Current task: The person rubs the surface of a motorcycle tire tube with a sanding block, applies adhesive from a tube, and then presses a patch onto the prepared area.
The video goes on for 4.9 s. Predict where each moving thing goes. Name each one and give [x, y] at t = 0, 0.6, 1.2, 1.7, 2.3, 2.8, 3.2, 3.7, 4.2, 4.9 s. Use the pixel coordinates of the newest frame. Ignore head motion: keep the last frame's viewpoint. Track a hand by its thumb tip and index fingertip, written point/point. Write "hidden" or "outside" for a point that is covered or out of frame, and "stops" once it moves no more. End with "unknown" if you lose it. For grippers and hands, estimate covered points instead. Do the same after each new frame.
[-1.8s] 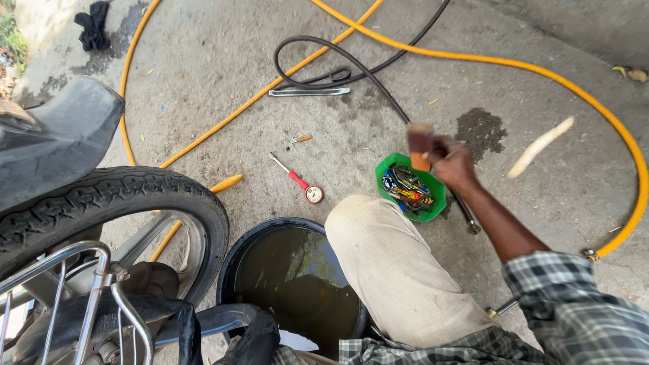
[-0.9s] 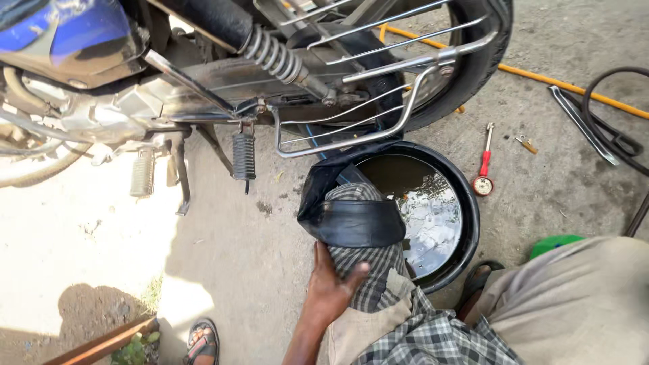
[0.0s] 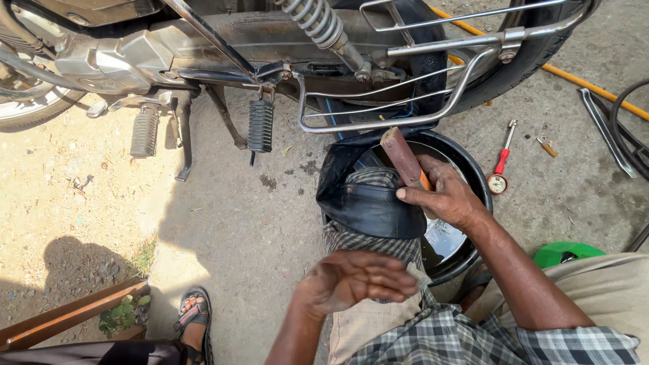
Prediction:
sanding block with orange end: [406, 162] [401, 171] [400, 174] [474, 186] [436, 222] [410, 180] [397, 164] [456, 171] [421, 184] [447, 218]
black rubber inner tube: [371, 210] [374, 212] [380, 223] [391, 212] [372, 201] [365, 193] [363, 194] [380, 203] [373, 188] [384, 200]
left hand: [316, 251]/[383, 258] [309, 244]/[331, 251] [357, 238]/[377, 239] [373, 214]/[398, 210] [380, 209]/[397, 202] [376, 207]/[396, 198] [380, 202]/[393, 194] [384, 209]/[396, 201] [419, 214]/[420, 205] [422, 228]/[419, 214]
right hand: [398, 196]/[400, 168] [398, 204]/[394, 169] [408, 215]/[401, 192] [450, 216]/[463, 169] [428, 248]/[450, 197] [427, 227]/[419, 185] [415, 212]/[410, 172] [440, 198]/[443, 157] [419, 212]/[420, 176] [441, 224]/[445, 188]

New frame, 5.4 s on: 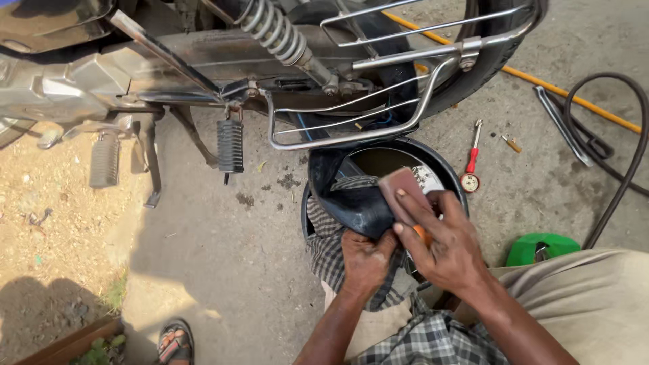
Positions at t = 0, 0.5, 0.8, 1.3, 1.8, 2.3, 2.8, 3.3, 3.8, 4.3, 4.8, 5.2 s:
sanding block with orange end: [407, 201] [402, 151] [407, 188] [418, 160] [409, 228] [409, 201] [412, 161] [427, 209] [406, 217] [390, 160] [401, 148] [388, 153]
left hand: [395, 230]/[398, 223] [394, 226]/[398, 218] [392, 219]/[397, 216] [391, 222]/[394, 214] [389, 222]/[391, 211] [391, 229]/[396, 226] [389, 231]/[388, 218] [385, 227]/[376, 200] [386, 223]/[381, 199] [384, 225]/[374, 196] [380, 225]/[368, 196] [381, 225]/[372, 201]
right hand: [396, 230]/[400, 195] [403, 200]/[412, 165] [396, 215]/[407, 180] [400, 203]/[412, 166] [396, 232]/[405, 193] [395, 222]/[406, 183] [404, 206]/[411, 177] [409, 218]/[421, 181] [397, 226]/[409, 188] [396, 200]/[404, 166] [392, 190]/[398, 154] [387, 198]/[388, 162]

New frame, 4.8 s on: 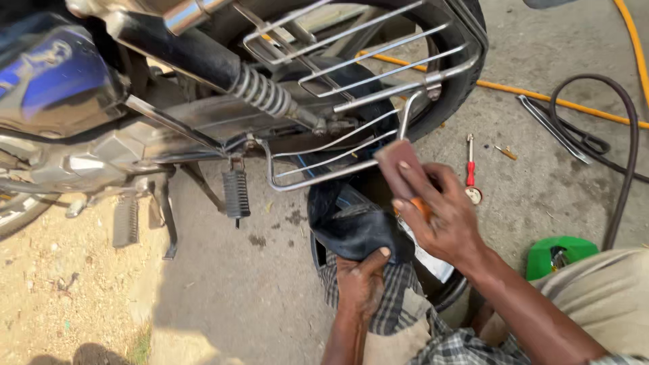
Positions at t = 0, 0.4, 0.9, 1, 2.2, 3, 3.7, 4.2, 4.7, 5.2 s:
sanding block with orange end: [404, 174] [392, 180] [416, 226] [387, 218] [409, 225] [391, 180] [417, 226] [396, 203] [415, 218] [409, 242]
black rubber inner tube: [360, 232] [357, 232] [359, 235] [350, 236] [356, 228] [350, 214] [364, 228] [354, 232] [360, 247] [356, 235]
left hand: [388, 248]/[375, 220] [389, 248]/[379, 224] [387, 257]/[377, 234] [387, 256]/[381, 235] [392, 251]/[386, 231] [395, 249]/[389, 225] [398, 257]/[399, 241] [399, 261]/[397, 239] [389, 269]/[379, 246] [395, 262]/[392, 247]
right hand: [397, 215]/[401, 180] [393, 221]/[392, 188] [395, 240]/[391, 207] [389, 244]/[380, 214] [401, 242]/[397, 211] [394, 228]/[401, 192] [400, 248]/[408, 212] [403, 247]/[405, 212] [402, 247]/[402, 213] [406, 253]/[405, 221]

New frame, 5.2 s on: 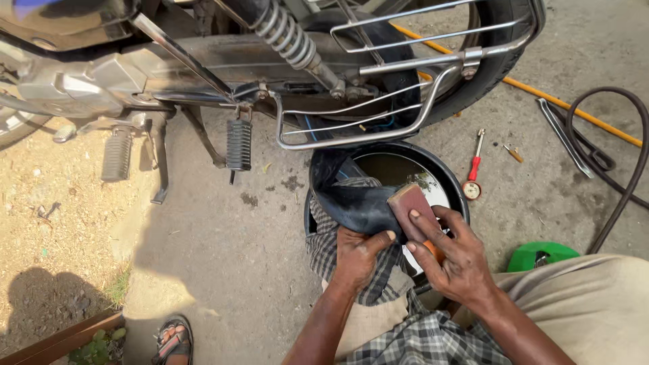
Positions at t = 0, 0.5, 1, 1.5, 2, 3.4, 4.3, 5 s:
sanding block with orange end: [415, 217] [411, 193] [379, 182] [388, 169] [437, 189] [423, 203] [376, 185] [428, 214]
black rubber inner tube: [360, 208] [364, 210] [358, 214] [359, 212] [375, 219] [369, 211] [360, 212] [373, 198]
right hand: [411, 227]/[413, 195] [404, 223]/[400, 191] [405, 216]/[396, 187] [405, 211]/[396, 180] [418, 214]/[413, 183] [415, 224]/[407, 194] [405, 224]/[400, 193] [416, 230]/[416, 197]

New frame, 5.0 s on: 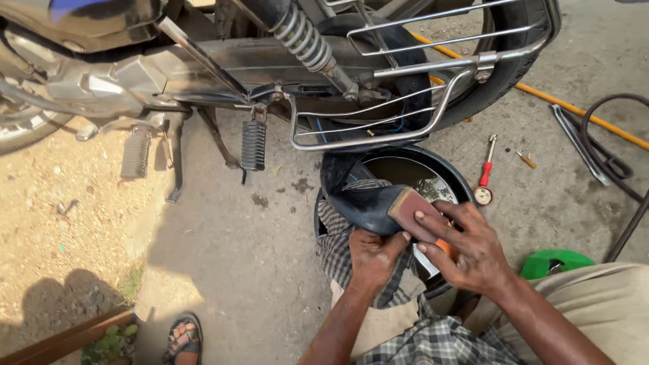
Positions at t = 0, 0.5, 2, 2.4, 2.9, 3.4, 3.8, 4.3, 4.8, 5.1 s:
sanding block with orange end: [419, 219] [396, 201] [416, 238] [416, 240] [419, 197] [405, 170] [400, 172] [431, 178] [434, 222] [407, 163]
black rubber inner tube: [365, 206] [353, 206] [364, 211] [365, 213] [369, 208] [369, 218] [367, 215] [375, 222] [374, 214] [372, 216]
right hand: [408, 235]/[406, 203] [404, 228]/[400, 194] [410, 234]/[416, 199] [405, 241]/[411, 206] [406, 225]/[412, 191] [409, 214]/[415, 180] [411, 220]/[412, 186] [419, 220]/[419, 186] [417, 233]/[417, 199] [414, 210]/[415, 178]

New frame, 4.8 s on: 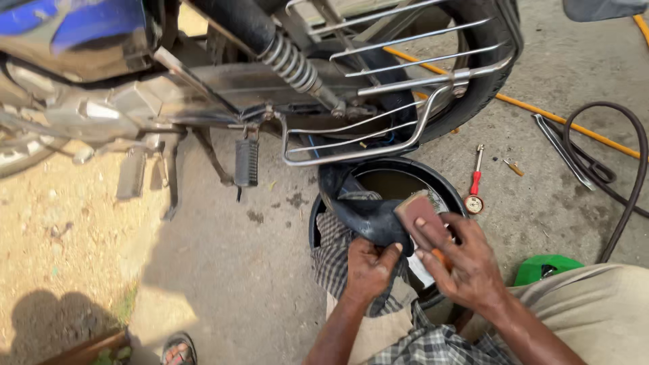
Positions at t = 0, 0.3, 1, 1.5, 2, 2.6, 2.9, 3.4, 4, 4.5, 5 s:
sanding block with orange end: [424, 226] [398, 169] [350, 192] [406, 189] [420, 218] [364, 201] [404, 228] [413, 219] [409, 213] [380, 194] [382, 175]
black rubber inner tube: [367, 220] [365, 222] [345, 225] [361, 226] [361, 222] [344, 221] [355, 220] [358, 215] [363, 214] [353, 209] [359, 210]
left hand: [395, 250]/[398, 242] [397, 249]/[394, 235] [391, 247]/[390, 238] [390, 246]/[386, 235] [392, 248]/[389, 237] [390, 244]/[391, 237] [391, 247]/[392, 238] [387, 240]/[382, 221] [400, 246]/[402, 240] [401, 245]/[402, 236] [404, 240]/[405, 233]
right hand: [408, 238]/[407, 204] [405, 215]/[406, 183] [380, 228]/[369, 199] [397, 221]/[392, 187] [402, 234]/[397, 202] [390, 231]/[383, 201] [396, 239]/[393, 209] [412, 246]/[414, 213] [408, 239]/[412, 207] [400, 235]/[402, 204] [401, 221]/[404, 189]

